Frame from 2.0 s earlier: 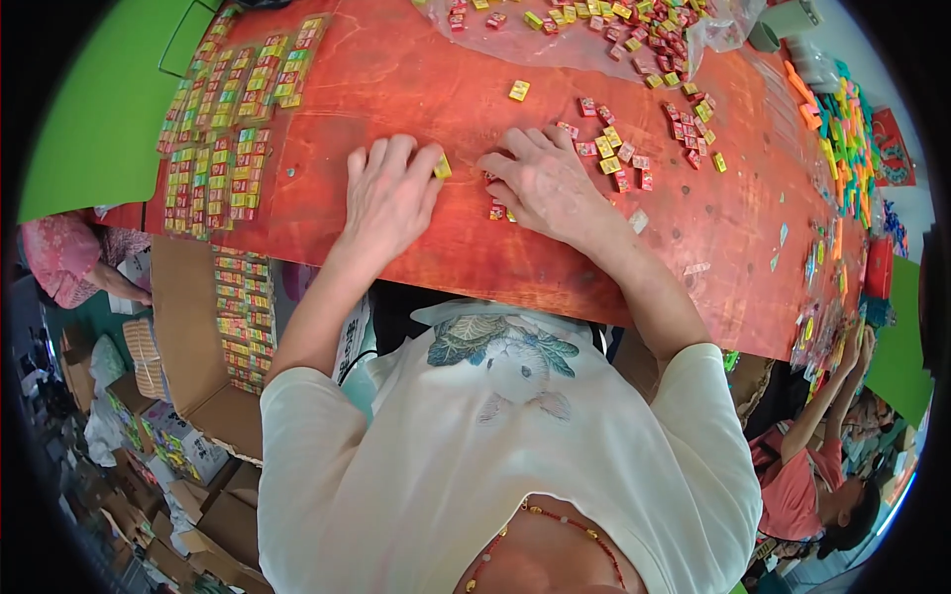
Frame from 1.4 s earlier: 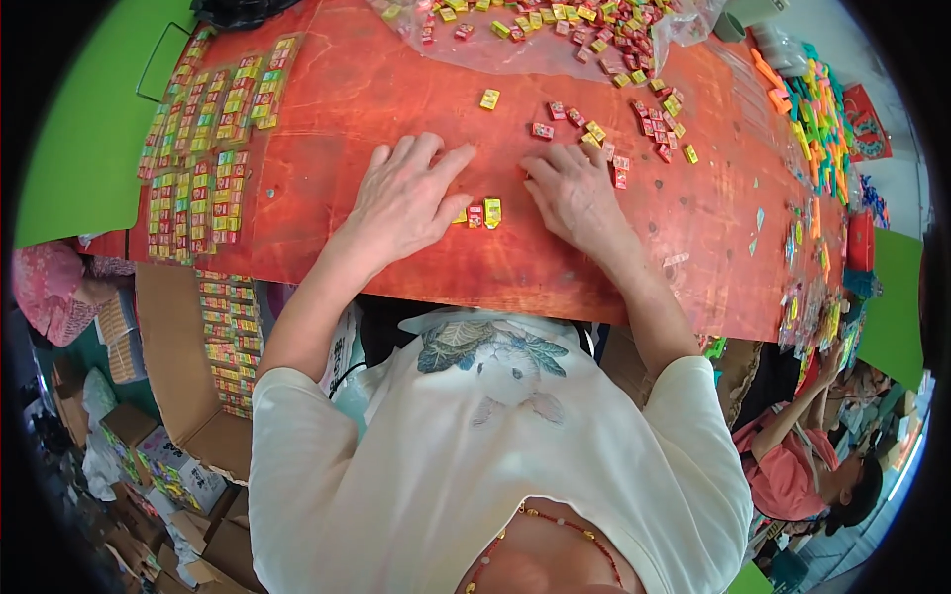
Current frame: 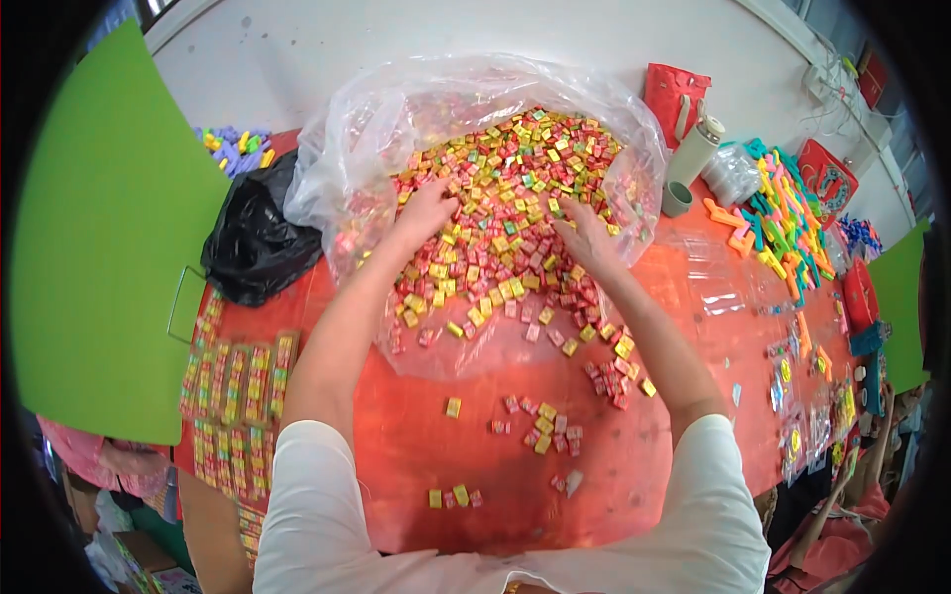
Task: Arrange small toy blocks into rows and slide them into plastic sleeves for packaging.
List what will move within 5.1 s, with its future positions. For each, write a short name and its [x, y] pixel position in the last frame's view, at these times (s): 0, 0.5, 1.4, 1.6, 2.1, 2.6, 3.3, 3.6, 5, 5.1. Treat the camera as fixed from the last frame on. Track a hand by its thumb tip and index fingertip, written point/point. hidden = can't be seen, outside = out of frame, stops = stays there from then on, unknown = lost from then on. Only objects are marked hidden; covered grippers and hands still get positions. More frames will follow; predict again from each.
handful of red and yellow blocks: [502, 208] [488, 159] [480, 340] [479, 379] [463, 398] [435, 415] stops
left hand: [445, 202]/[440, 182] [478, 131]/[487, 136] [460, 330]/[469, 312] [450, 390]/[463, 376] [432, 424]/[441, 395] [399, 450]/[393, 427] [399, 471]/[402, 450] [404, 480]/[405, 460] [429, 484]/[424, 465] [429, 487]/[423, 468]
right hand: [550, 216]/[557, 197] [503, 118]/[495, 128] [484, 310]/[474, 293] [499, 380]/[483, 359] [495, 426]/[483, 398] [471, 438]/[457, 424] [504, 447]/[490, 432] [500, 453]/[494, 441] [486, 419]/[481, 401] [487, 414]/[481, 397]

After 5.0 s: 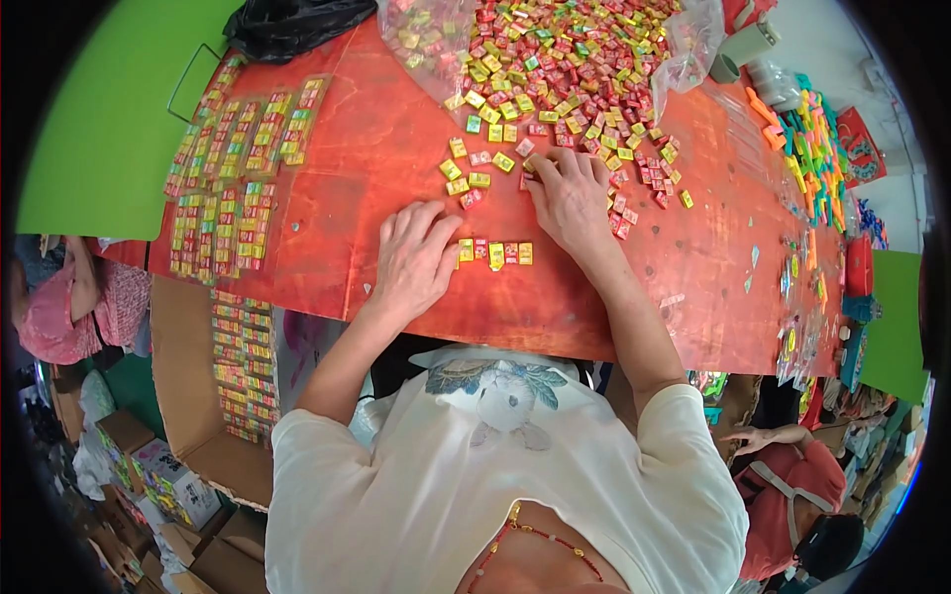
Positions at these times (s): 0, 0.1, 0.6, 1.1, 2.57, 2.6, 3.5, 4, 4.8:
clear plastic sleeve: hidden hidden hidden hidden [719, 163] [718, 167] [600, 293] [623, 214] [593, 238]
clear plastic sleeve: hidden hidden hidden hidden hidden hidden [602, 300] [602, 232] [581, 263]
clear plastic sleeve: hidden hidden hidden hidden hidden hidden [595, 316] [591, 254] [576, 280]
small green block: [474, 125] [474, 125] [479, 128] [537, 253] stops
left hand: [455, 248]/[455, 220] [454, 251]/[454, 224] [448, 237]/[448, 209] [447, 265]/[454, 225] [424, 276]/[426, 234] [425, 275]/[427, 233] [559, 261]/[594, 235] [590, 194]/[623, 179] [454, 258]/[465, 207]
right hand: [532, 183]/[532, 160] [533, 177]/[532, 156] [486, 131]/[486, 120] [540, 272]/[543, 244] [727, 167]/[738, 161] [727, 172]/[738, 167] [617, 292]/[639, 263] [607, 234]/[632, 209] [592, 252]/[618, 225]

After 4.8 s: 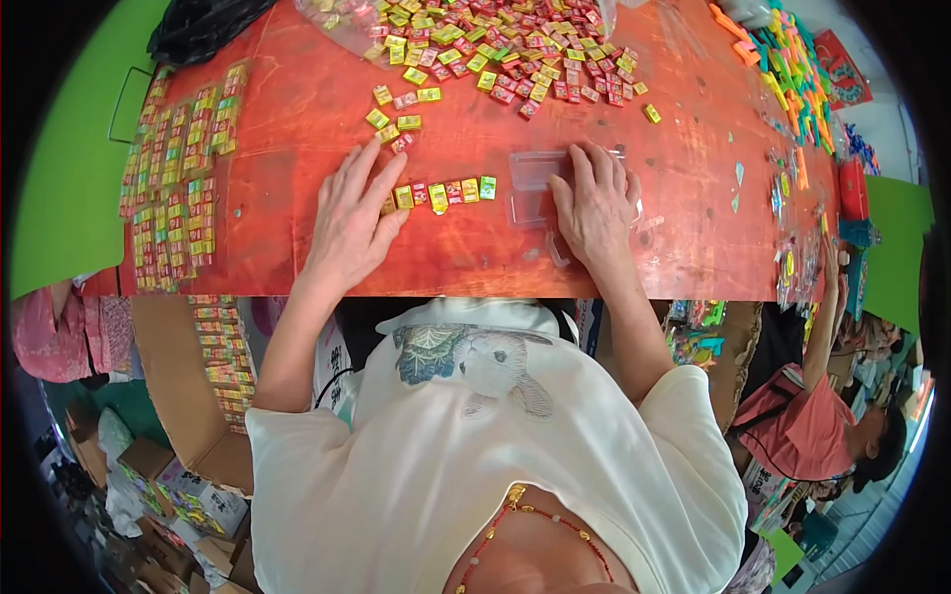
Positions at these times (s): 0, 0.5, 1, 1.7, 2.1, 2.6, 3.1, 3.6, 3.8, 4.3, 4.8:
row of yellow, red and green blocks: [438, 195] [438, 195] [436, 195] [474, 169] [559, 153] [557, 150] [541, 143] [526, 144] [518, 146] [525, 145] [543, 139]
clear plastic sleeve: [553, 166] [553, 159] [566, 150] [566, 150] [566, 150] [558, 151] [540, 141] [526, 144] [519, 146] [526, 147] [547, 145]
clear plastic sleeve: [541, 193] [521, 201] [537, 230] stops
clear plastic sleeve: [538, 212] [520, 242] [542, 248] [574, 256] stops
small green block: [487, 187] [487, 187] hidden hidden hidden [592, 140] hidden hidden hidden hidden [567, 137]
left hand: [398, 210]/[399, 154] [390, 225]/[385, 167] [412, 223]/[405, 173] [461, 185]/[461, 159] [545, 166]/[546, 137] [534, 174]/[532, 121] [529, 174]/[521, 109] [499, 158]/[498, 109] [499, 162]/[499, 128] [513, 163]/[515, 120] [522, 164]/[539, 120]
right hand: [551, 180]/[576, 148] [537, 207]/[555, 167] [478, 203]/[475, 168] [509, 171]/[502, 154] [582, 153]/[575, 132] [593, 151]/[595, 135] [560, 152]/[551, 129] [554, 153]/[549, 140] [536, 154]/[530, 138] [555, 153]/[546, 138] [588, 141]/[582, 128]

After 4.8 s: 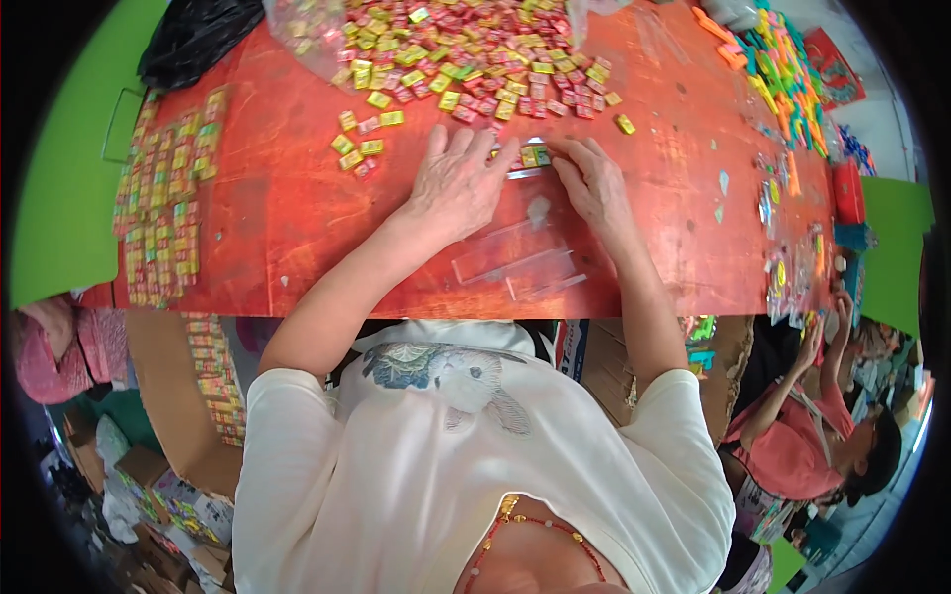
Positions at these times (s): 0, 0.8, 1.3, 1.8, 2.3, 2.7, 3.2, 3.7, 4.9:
row of yellow, red and green blocks: [513, 157] [289, 237] [282, 241] [275, 245] stops
row of yellow, red and green blocks: hidden hidden [369, 151] [381, 175] [387, 173] [402, 167] [397, 168] [415, 162] [426, 159]
clear plastic sleeve: [519, 163] [289, 237] [282, 241] [275, 245] stops
clear plastic sleeve: [502, 252] [477, 211] [453, 207] stops
small green block: [541, 154] [305, 205] [299, 205] [293, 205] stops
left hand: [496, 183]/[512, 138] [303, 260]/[286, 222] [340, 158]/[344, 134] [361, 193]/[351, 178] [380, 192]/[370, 160] [394, 188]/[385, 161] [384, 193]/[371, 152] [401, 188]/[396, 142] [401, 185]/[393, 139]
right hand: [563, 158]/[557, 144] [506, 206]/[496, 186] [400, 158]/[394, 135] [413, 180]/[417, 160] [397, 155]/[400, 139] [423, 159]/[431, 153] [401, 119]/[408, 109] [443, 156]/[454, 149] [479, 85]/[485, 75]

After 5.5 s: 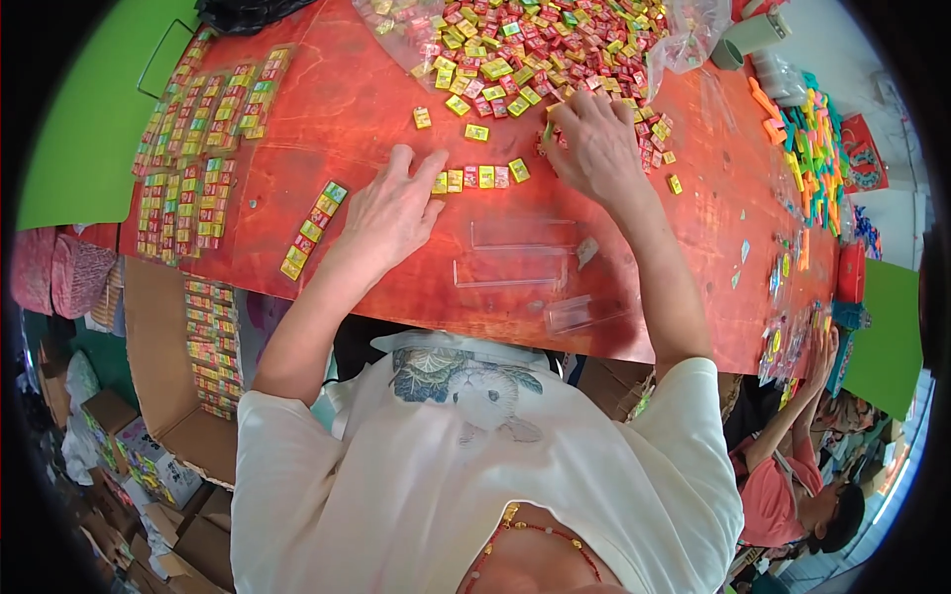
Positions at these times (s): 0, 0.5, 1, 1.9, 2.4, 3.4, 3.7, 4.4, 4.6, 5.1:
row of yellow, red and green blocks: [312, 230] [312, 230] [312, 230] [312, 230] [312, 230] [312, 230] [312, 230] [277, 194] [250, 185] hidden
row of yellow, red and green blocks: [478, 177] [489, 175] [495, 174] [519, 234] [510, 234] [541, 224] [454, 198] [279, 188] [252, 180] [259, 190]
clear plastic sleeve: [312, 230] [312, 230] [312, 230] [312, 230] [312, 230] [312, 230] [312, 230] [277, 194] [250, 185] hidden
clear plastic sleeve: [522, 235] [522, 235] [522, 235] [526, 233] [512, 236] [540, 225] [451, 199] [279, 188] [252, 180] [259, 190]
clear plastic sleeve: [510, 269] [510, 269] [510, 269] [510, 269] [510, 269] [510, 269] [510, 269] [510, 269] [510, 269] [509, 232]
left hand: [434, 203]/[437, 154] [441, 204]/[444, 157] [472, 188]/[466, 173] [487, 260]/[494, 201] unknown
right hand: [552, 136]/[558, 117] [534, 180]/[529, 150] [523, 180]/[518, 155] [568, 242]/[565, 216] [526, 267]/[509, 242] [581, 250]/[578, 229] [593, 242]/[588, 218] [589, 252]/[586, 227] [563, 290]/[567, 252] [525, 266]/[538, 222]

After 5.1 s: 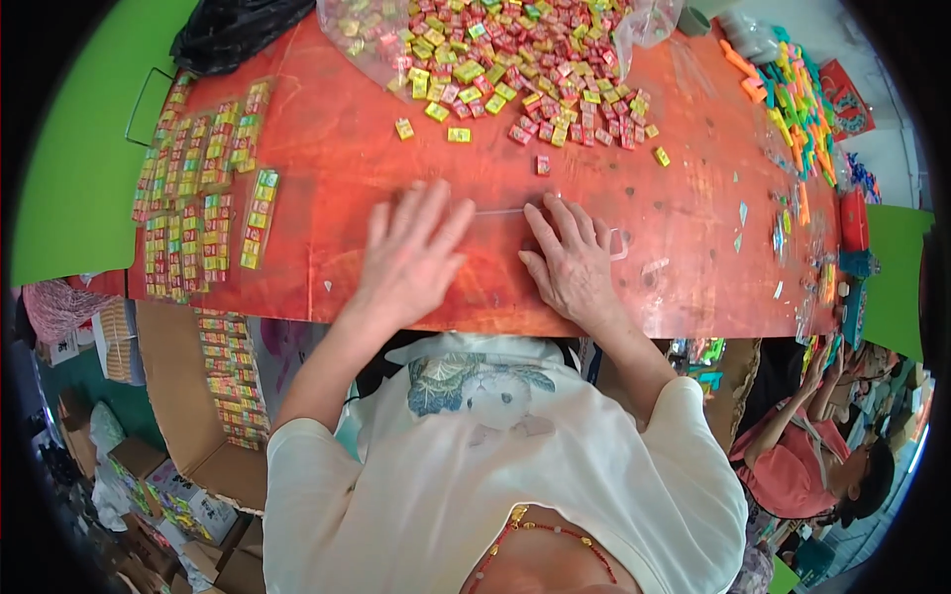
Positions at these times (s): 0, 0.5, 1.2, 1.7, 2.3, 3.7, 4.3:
clear plastic sleeve: [505, 226] [504, 187] [495, 237] [497, 261] stops
small yellow block: [459, 135] [463, 132] [428, 173] [428, 171] [446, 203] [427, 207] [427, 207]
small yellow block: [403, 129] hidden hidden hidden [430, 208] [411, 218] [410, 217]
left hand: [451, 254]/[458, 199] [457, 127]/[468, 96] [391, 165]/[404, 126] [395, 187]/[396, 160] [421, 219]/[417, 196] [403, 208]/[397, 190] [408, 144]/[403, 128]
right hand: [526, 257]/[532, 212] [546, 134]/[553, 109] [540, 226]/[537, 213] [443, 181]/[437, 160] [466, 212]/[456, 192] [504, 164]/[506, 150] [487, 197]/[499, 185]

